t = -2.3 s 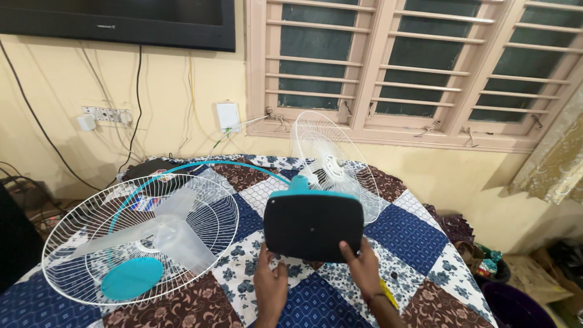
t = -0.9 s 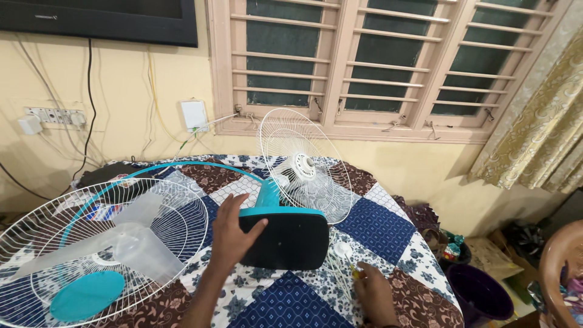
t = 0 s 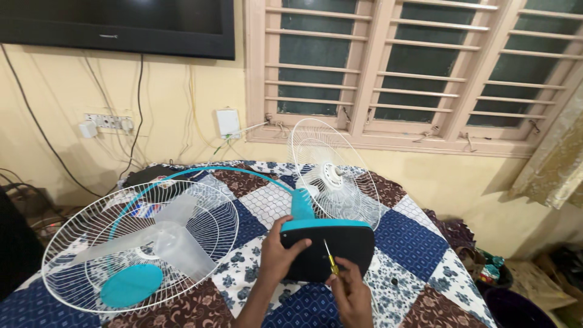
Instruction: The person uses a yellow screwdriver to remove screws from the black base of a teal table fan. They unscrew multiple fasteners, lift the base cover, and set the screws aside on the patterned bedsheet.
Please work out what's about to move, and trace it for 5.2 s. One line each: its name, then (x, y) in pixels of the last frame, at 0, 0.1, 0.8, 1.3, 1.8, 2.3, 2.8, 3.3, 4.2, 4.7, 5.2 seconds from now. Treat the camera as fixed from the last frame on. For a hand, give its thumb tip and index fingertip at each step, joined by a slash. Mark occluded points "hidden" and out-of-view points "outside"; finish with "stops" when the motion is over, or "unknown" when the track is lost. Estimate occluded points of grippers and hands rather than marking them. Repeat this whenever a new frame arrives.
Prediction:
yellow screwdriver: (332, 263) (328, 262) (291, 256) (290, 259) (290, 258) (290, 257) (289, 256) (289, 258) (288, 263) (286, 254) (288, 254)
left hand: (309, 243)/(291, 218) (310, 246)/(292, 216) (299, 250)/(293, 217) stops
right hand: (335, 277)/(338, 260) (330, 272)/(330, 258) (296, 261)/(287, 263) (294, 266)/(286, 265) (294, 265)/(286, 264) (295, 264)/(287, 264) (293, 264)/(285, 265) (292, 266)/(290, 262) (297, 262)/(285, 264) (293, 259)/(284, 264) (290, 264)/(294, 250)

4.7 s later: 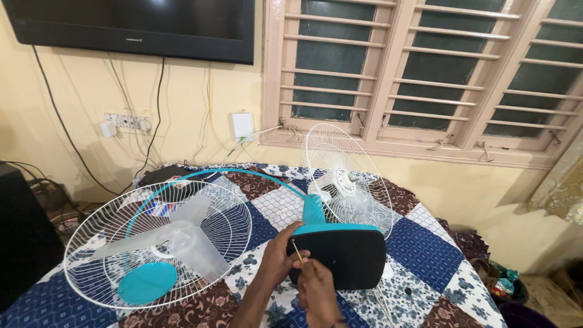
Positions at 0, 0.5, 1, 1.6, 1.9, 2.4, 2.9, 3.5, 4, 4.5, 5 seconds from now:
yellow screwdriver: (300, 258) (302, 259) (323, 265) (299, 278) (297, 277) (299, 276) (300, 274) (296, 274) (298, 272) (307, 267) (313, 274)
left hand: (307, 255)/(302, 224) (310, 255)/(301, 224) (304, 259)/(288, 220) (282, 233)/(284, 216) (289, 250)/(289, 232) (288, 250)/(292, 234) (297, 229)/(302, 224) (298, 232)/(301, 226) (295, 233)/(302, 228) (290, 235)/(302, 230) (288, 252)/(290, 234)
right hand: (305, 263)/(296, 268) (303, 268)/(307, 254) (323, 276)/(321, 264) (303, 281)/(286, 280) (303, 279)/(288, 281) (305, 280)/(290, 281) (305, 275)/(293, 278) (302, 276)/(288, 280) (304, 276)/(294, 282) (309, 277)/(313, 268) (315, 281)/(318, 273)

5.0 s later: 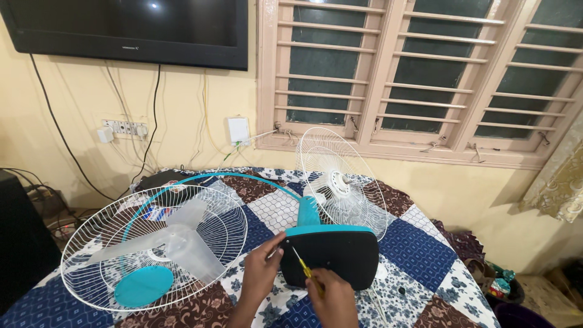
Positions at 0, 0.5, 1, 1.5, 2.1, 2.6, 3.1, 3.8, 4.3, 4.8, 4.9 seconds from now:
yellow screwdriver: (307, 272) (321, 270) (299, 278) (300, 280) (291, 272) (292, 271) (292, 271) (293, 266) (290, 258) (312, 271) (311, 277)
left hand: (282, 251)/(284, 234) (278, 253)/(274, 237) (297, 262)/(302, 268) (287, 236)/(286, 244) (290, 230)/(294, 227) (288, 230)/(293, 226) (285, 230)/(292, 226) (285, 229)/(291, 225) (283, 228)/(290, 224) (276, 238)/(277, 228) (278, 238)/(280, 227)
right hand: (309, 279)/(312, 271) (328, 274)/(313, 274) (311, 285)/(305, 280) (304, 280)/(292, 285) (298, 272)/(284, 279) (297, 273)/(285, 279) (293, 272)/(283, 279) (291, 272)/(290, 276) (292, 277)/(293, 264) (319, 273)/(307, 272) (319, 274)/(304, 276)

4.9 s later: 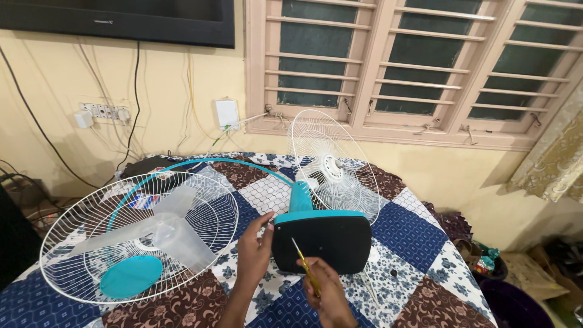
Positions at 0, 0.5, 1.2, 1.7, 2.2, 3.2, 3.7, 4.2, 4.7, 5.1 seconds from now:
yellow screwdriver: (305, 265) (300, 253) (307, 244) (301, 256) (299, 260) (287, 258) (285, 256) (286, 254) (296, 261) (284, 266)
left hand: (270, 226)/(272, 215) (284, 235)/(293, 212) (284, 237)/(293, 215) (280, 238)/(290, 216) (273, 244)/(290, 214) (274, 243)/(291, 214) (274, 243)/(290, 215) (274, 245)/(291, 215) (262, 241)/(267, 214) (276, 238)/(281, 218)
right hand: (313, 262)/(298, 264) (304, 267)/(297, 253) (310, 255)/(309, 244) (303, 265)/(302, 255) (304, 262)/(295, 264) (293, 262)/(281, 265) (283, 265)/(285, 265) (288, 267)/(294, 264) (298, 267)/(288, 267) (288, 269)/(276, 277)

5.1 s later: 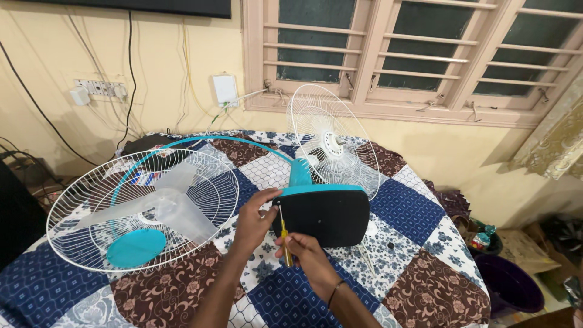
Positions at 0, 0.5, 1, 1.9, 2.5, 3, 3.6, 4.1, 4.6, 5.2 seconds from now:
yellow screwdriver: (284, 235) (285, 233) (283, 231) (289, 226) (303, 226) (288, 238) (285, 230) (284, 225) (282, 210) (290, 233)
left hand: (276, 209)/(281, 190) (276, 208)/(281, 190) (277, 208)/(280, 192) (270, 209)/(279, 191) (283, 193)/(289, 186) (254, 193)/(281, 189) (268, 214)/(278, 188) (266, 215)/(277, 189) (267, 215)/(264, 200) (287, 212)/(297, 213)
right hand: (288, 238)/(276, 245) (288, 235)/(275, 243) (285, 234)/(276, 239) (286, 236)/(294, 237) (303, 227)/(296, 230) (295, 235)/(280, 246) (292, 228)/(278, 239) (287, 229)/(280, 236) (284, 235)/(284, 214) (313, 234)/(292, 239)

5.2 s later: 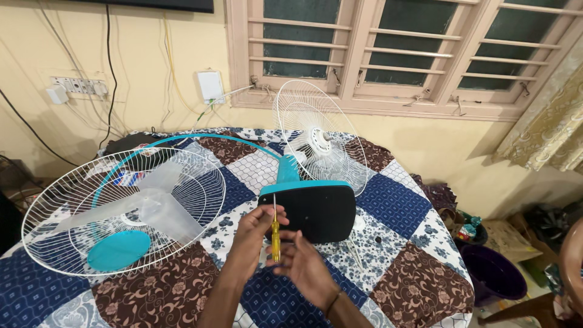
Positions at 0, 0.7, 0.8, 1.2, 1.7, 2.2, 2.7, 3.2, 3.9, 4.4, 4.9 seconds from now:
left hand: (272, 210)/(282, 210) (259, 213)/(264, 208) (256, 212)/(260, 206) (251, 201)/(254, 192) (254, 203)/(261, 193) (253, 203)/(260, 193) (254, 207)/(253, 193) (253, 208)/(255, 196) (259, 207)/(262, 199) (258, 209)/(262, 200) (260, 214)/(262, 213)
right hand: (298, 231)/(278, 236) (286, 235)/(271, 244) (285, 235)/(271, 246) (279, 230)/(267, 241) (278, 231)/(265, 242) (270, 230)/(277, 236) (267, 238)/(279, 235) (284, 234)/(271, 245) (281, 229)/(269, 241) (282, 229)/(269, 240) (275, 230)/(276, 237)

